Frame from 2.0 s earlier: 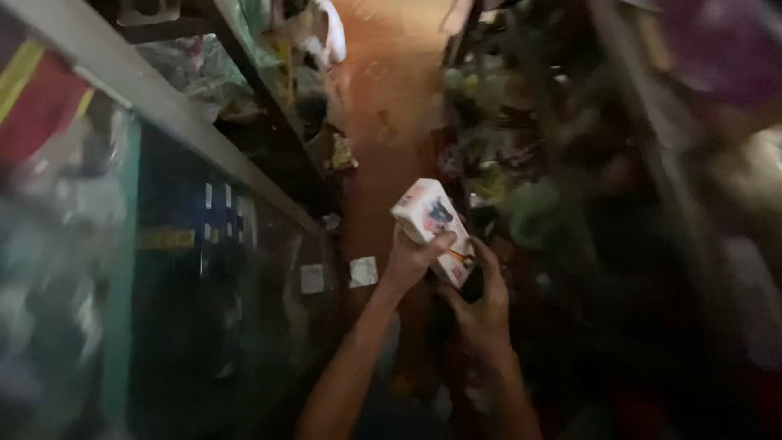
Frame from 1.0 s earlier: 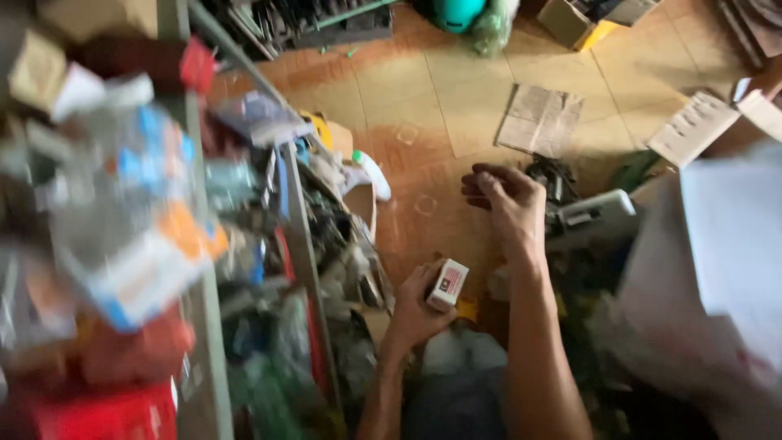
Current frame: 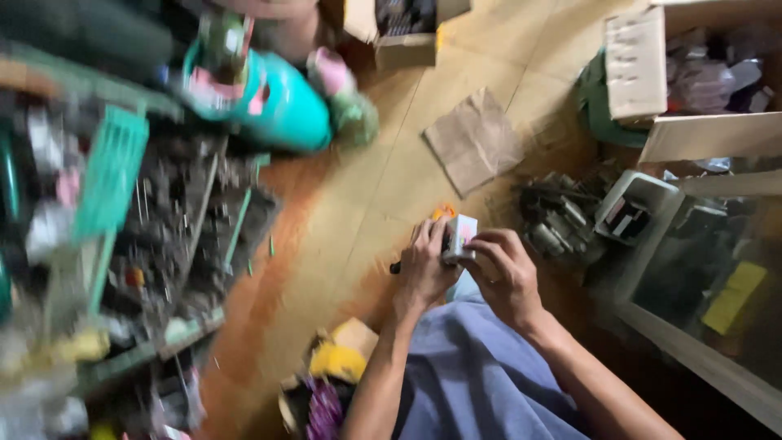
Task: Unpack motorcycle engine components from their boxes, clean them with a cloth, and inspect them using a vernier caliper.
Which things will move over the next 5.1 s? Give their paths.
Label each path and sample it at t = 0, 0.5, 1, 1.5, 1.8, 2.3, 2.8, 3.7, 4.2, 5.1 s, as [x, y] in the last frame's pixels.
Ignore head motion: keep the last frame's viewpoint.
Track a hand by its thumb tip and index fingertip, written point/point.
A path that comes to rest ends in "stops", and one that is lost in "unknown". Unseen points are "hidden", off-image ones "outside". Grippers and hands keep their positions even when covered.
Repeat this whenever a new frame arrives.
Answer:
white printed cardboard box: [459, 238] [506, 24] outside outside outside outside outside hidden hidden hidden
dark worn connecting rod: [396, 266] [535, 91] outside outside outside hidden hidden hidden hidden hidden
left hand: [462, 253]/[448, 214] [495, 58]/[509, 18] outside outside outside outside outside outside unknown
right hand: [462, 265]/[468, 247] [498, 48]/[519, 16] outside outside outside outside unknown

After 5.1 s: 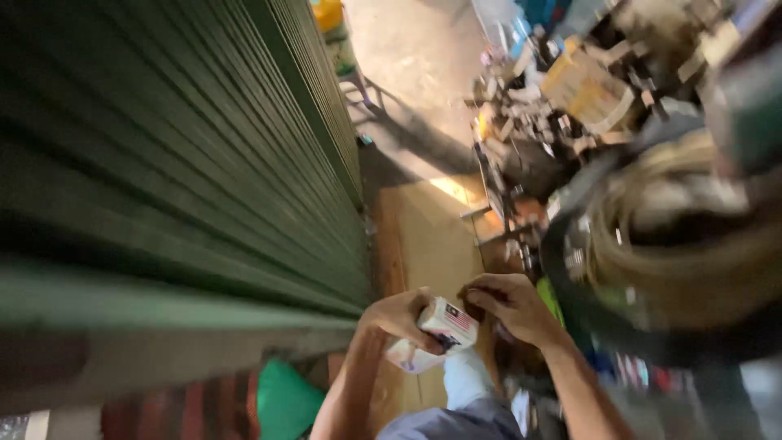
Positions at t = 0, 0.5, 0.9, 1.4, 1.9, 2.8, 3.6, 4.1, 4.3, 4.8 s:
white printed cardboard box: [440, 330] [422, 114] outside outside outside outside outside outside outside outside
left hand: [434, 354]/[448, 326] [420, 132]/[426, 133] outside outside outside outside outside outside outside outside
right hand: [467, 301]/[458, 296] [432, 91]/[429, 89] outside outside outside outside outside outside outside outside

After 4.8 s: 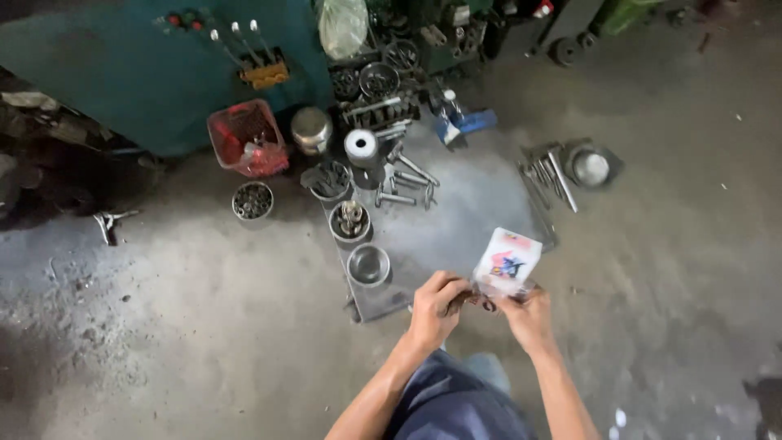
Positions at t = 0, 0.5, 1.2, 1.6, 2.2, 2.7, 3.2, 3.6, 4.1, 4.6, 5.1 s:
white printed cardboard box: [506, 264] [458, 155] [424, 209] [414, 212] [437, 235] [444, 240] [443, 230] [447, 240] [448, 242] [445, 232] [404, 220]
dark worn connecting rod: hidden [431, 227] [415, 239] stops
green plastic pouch: hidden hidden hidden hidden hidden hidden hidden hidden hidden [444, 218] [450, 183]
left hand: [465, 295]/[469, 285] [400, 206]/[404, 205] [406, 237]/[395, 239] [422, 202]/[404, 218] [448, 228]/[430, 226] [457, 234]/[439, 232] [455, 227]/[436, 225] [446, 238]/[438, 238] [450, 235]/[445, 236] [454, 227]/[437, 228] [419, 220]/[392, 213]
right hand: [490, 298]/[490, 289] [476, 182]/[466, 169] [437, 206]/[429, 206] [430, 220]/[421, 218] [442, 223]/[433, 226] [451, 227]/[443, 230] [447, 215]/[438, 217] [442, 234]/[439, 243] [453, 234]/[454, 240] [443, 214]/[442, 216] [446, 166]/[445, 167]

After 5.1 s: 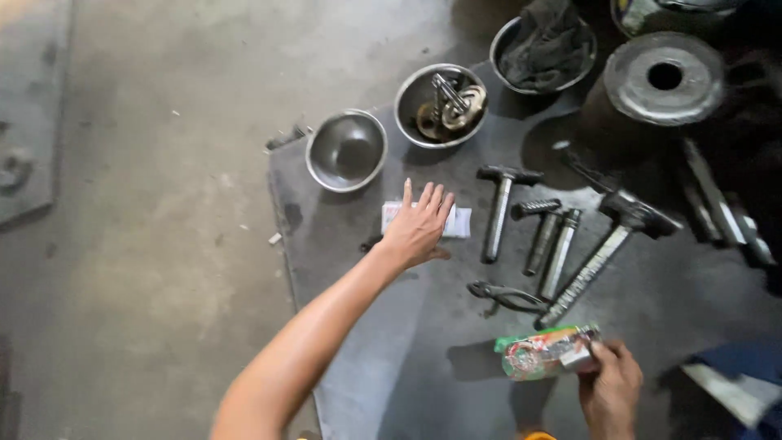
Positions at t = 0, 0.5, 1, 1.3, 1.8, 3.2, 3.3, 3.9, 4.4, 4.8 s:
white printed cardboard box: [425, 221] [427, 197] stops
green plastic pouch: [547, 352] [389, 288] [355, 287] [341, 308] [347, 314] [330, 315] [330, 313] [365, 318] [341, 288] [335, 285]
left hand: [439, 264]/[450, 195] [390, 303]/[408, 289] [342, 316]/[351, 303] [301, 316]/[318, 306] [307, 317]/[321, 311] [306, 335]/[322, 317] [302, 335]/[322, 319] [372, 331]/[379, 314] [299, 262]/[358, 256] [347, 298]/[340, 265]
right hand: [597, 347]/[596, 346] [401, 233]/[396, 203] [378, 258]/[391, 245] [379, 304]/[370, 276] [359, 334]/[357, 312] [354, 331]/[354, 266] [356, 319]/[364, 268] [376, 263]/[390, 277] [361, 342]/[340, 324] [346, 290]/[347, 279]

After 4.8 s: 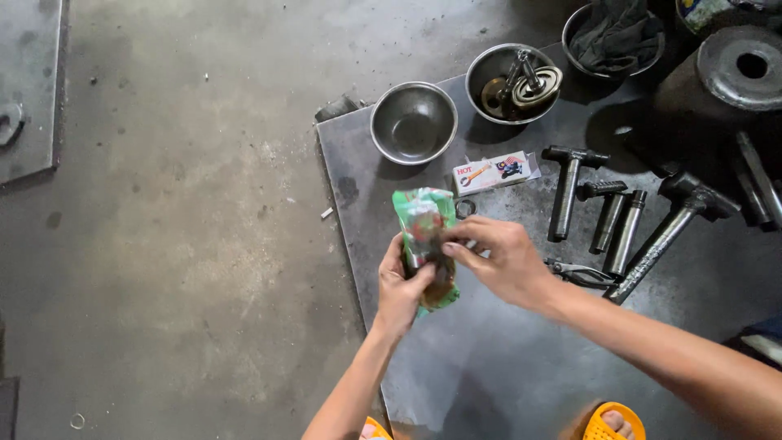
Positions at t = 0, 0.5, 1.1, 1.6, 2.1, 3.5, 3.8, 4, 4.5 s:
green plastic pouch: [426, 248] [426, 251] [450, 280] [444, 288] [433, 290] [480, 412] [493, 394] [503, 379] [505, 278]
left hand: [434, 263]/[424, 230] [442, 268]/[446, 239] [438, 276]/[445, 260] [447, 299]/[449, 284] [435, 301]/[440, 275] [493, 418]/[486, 402] [485, 411]/[464, 408] [488, 403]/[484, 372] [514, 331]/[526, 305]
right hand: [448, 251]/[447, 241] [438, 259]/[439, 251] [458, 276]/[455, 267] [452, 283]/[453, 274] [453, 284]/[451, 272] outside unknown

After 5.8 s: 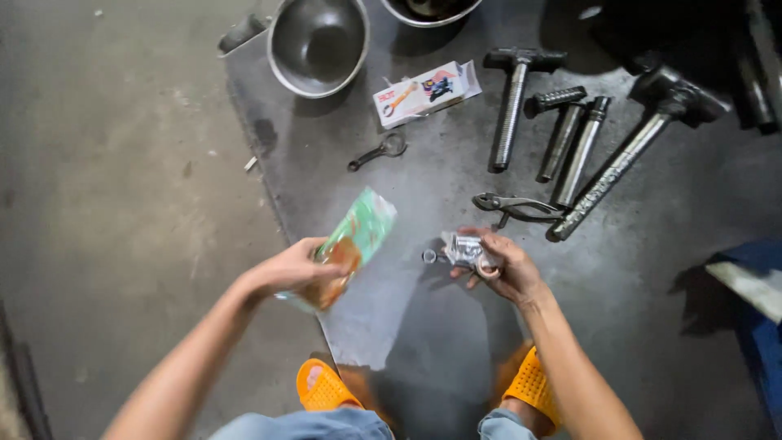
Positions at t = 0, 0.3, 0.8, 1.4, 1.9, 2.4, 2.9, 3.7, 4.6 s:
dark worn connecting rod: [379, 152] [379, 152] [379, 152] [379, 152] [379, 152] [379, 152] [379, 152] [389, 153] [280, 280]
green plastic pouch: [346, 248] [370, 229] [344, 241] stops
shiny new connecting rod: [462, 262] [459, 249] [398, 308] [351, 270] [287, 301] [259, 306] [259, 301] [484, 248] [364, 281]
small clear bag with metal pin: [464, 248] [451, 230] [407, 238] [411, 231] stops
small copper-colored ring bearing: [486, 265] [476, 254] [420, 306] [361, 360] [361, 360] [361, 360] [361, 360] [361, 360] hidden
left hand: [349, 278]/[354, 269] [385, 239]/[367, 207] [373, 321]/[376, 303] [349, 299]/[371, 286] [321, 311]/[323, 295] [297, 308]/[296, 295] [295, 303]/[293, 290] [413, 173]/[394, 143] [331, 297]/[320, 243]
right hand: [486, 237]/[457, 231] [478, 222]/[454, 217] [426, 234]/[412, 227] [413, 278]/[406, 260] [388, 363]/[373, 353] [393, 263]/[382, 239] [392, 260]/[383, 243] [483, 241]/[467, 238] [379, 292]/[368, 256]

